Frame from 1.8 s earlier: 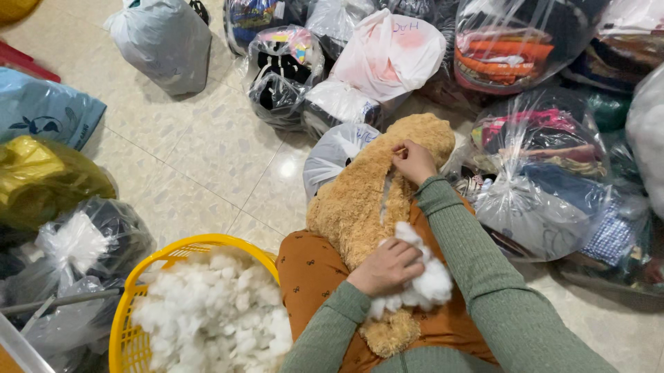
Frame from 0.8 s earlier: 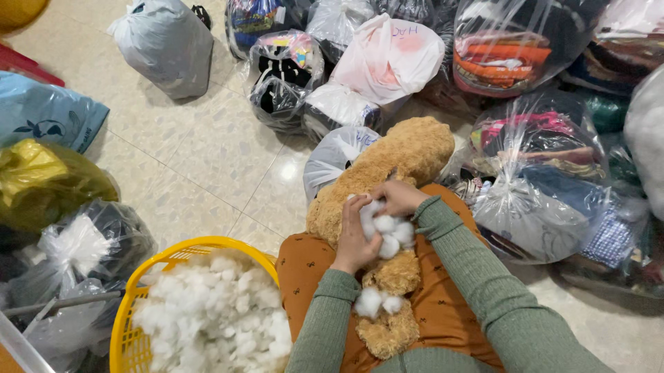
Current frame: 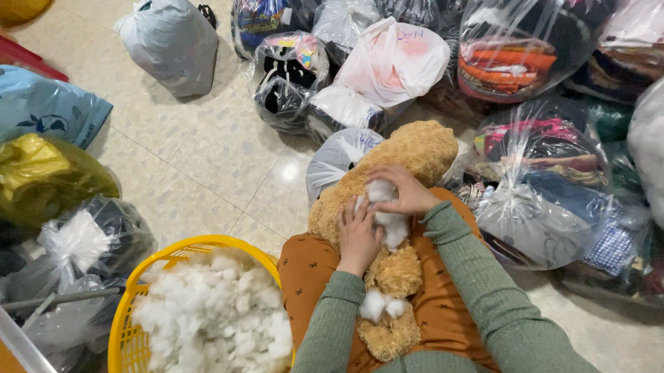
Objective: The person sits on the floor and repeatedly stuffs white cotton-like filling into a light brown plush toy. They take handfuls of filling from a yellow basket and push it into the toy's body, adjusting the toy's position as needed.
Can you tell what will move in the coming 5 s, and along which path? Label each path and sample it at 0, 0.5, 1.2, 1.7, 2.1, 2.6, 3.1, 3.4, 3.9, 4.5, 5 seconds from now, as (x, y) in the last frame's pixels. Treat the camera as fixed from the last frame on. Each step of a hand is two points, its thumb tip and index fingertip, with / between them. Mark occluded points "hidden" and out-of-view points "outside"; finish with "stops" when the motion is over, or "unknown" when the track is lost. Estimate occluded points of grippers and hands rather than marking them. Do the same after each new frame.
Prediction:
large clump of white filling: (385, 210) (380, 208) (384, 199) (388, 207) (390, 204) (389, 205) (393, 199) (389, 198) (389, 189) (392, 190) (392, 195)
left hand: (379, 229)/(373, 210) (381, 223)/(367, 199) (386, 227)/(375, 201) (385, 229)/(381, 206) (386, 227)/(382, 203) (389, 230)/(384, 206) (389, 230)/(383, 209) (388, 229)/(383, 210) (388, 230)/(387, 217) stops
right hand: (376, 214)/(369, 183) (389, 200)/(386, 188) (389, 189)/(387, 185) (379, 200)/(395, 203) (383, 191)/(402, 159) (402, 169)/(407, 150) (394, 182)/(389, 158) (398, 200)/(388, 164) (397, 162)/(396, 157) (392, 173)/(394, 171) (400, 162)/(400, 158)

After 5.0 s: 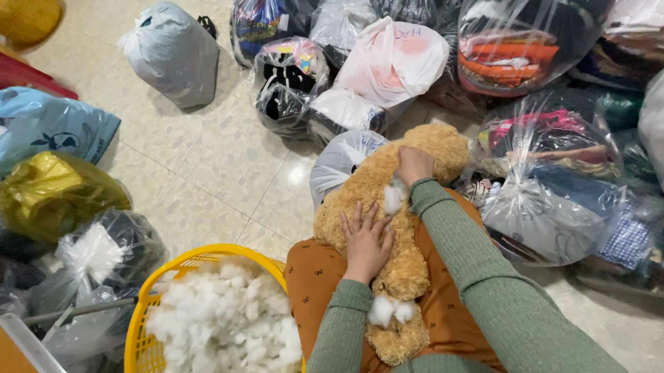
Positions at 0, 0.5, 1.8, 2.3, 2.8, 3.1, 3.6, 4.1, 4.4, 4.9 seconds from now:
right hand: (401, 163)/(401, 159) (407, 176)/(394, 163) (400, 175)/(400, 168) (395, 168)/(394, 156) (401, 174)/(409, 158) (401, 172)/(410, 154) (411, 167)/(408, 158) (402, 182)/(406, 167) (407, 166)/(408, 161) (389, 193)/(396, 157)

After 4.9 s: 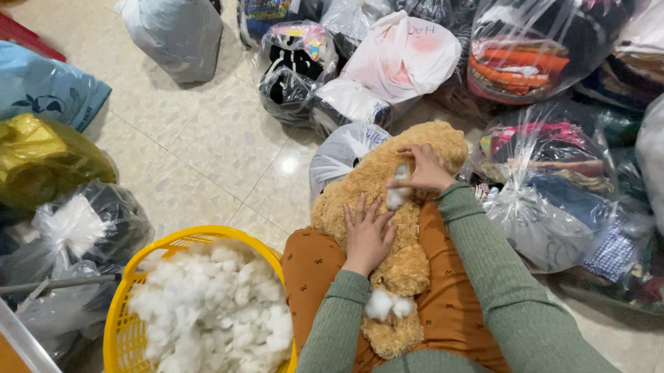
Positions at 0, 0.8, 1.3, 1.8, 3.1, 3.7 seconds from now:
left hand: (394, 229)/(391, 213) (393, 225)/(390, 212) (395, 227)/(392, 214) (393, 227)/(391, 213) (383, 221)/(382, 204) (385, 221)/(384, 210)
right hand: (392, 188)/(402, 152) (405, 153)/(401, 141) (402, 176)/(418, 146) (403, 166)/(409, 144) (383, 218)/(383, 211) (404, 299)/(383, 297)

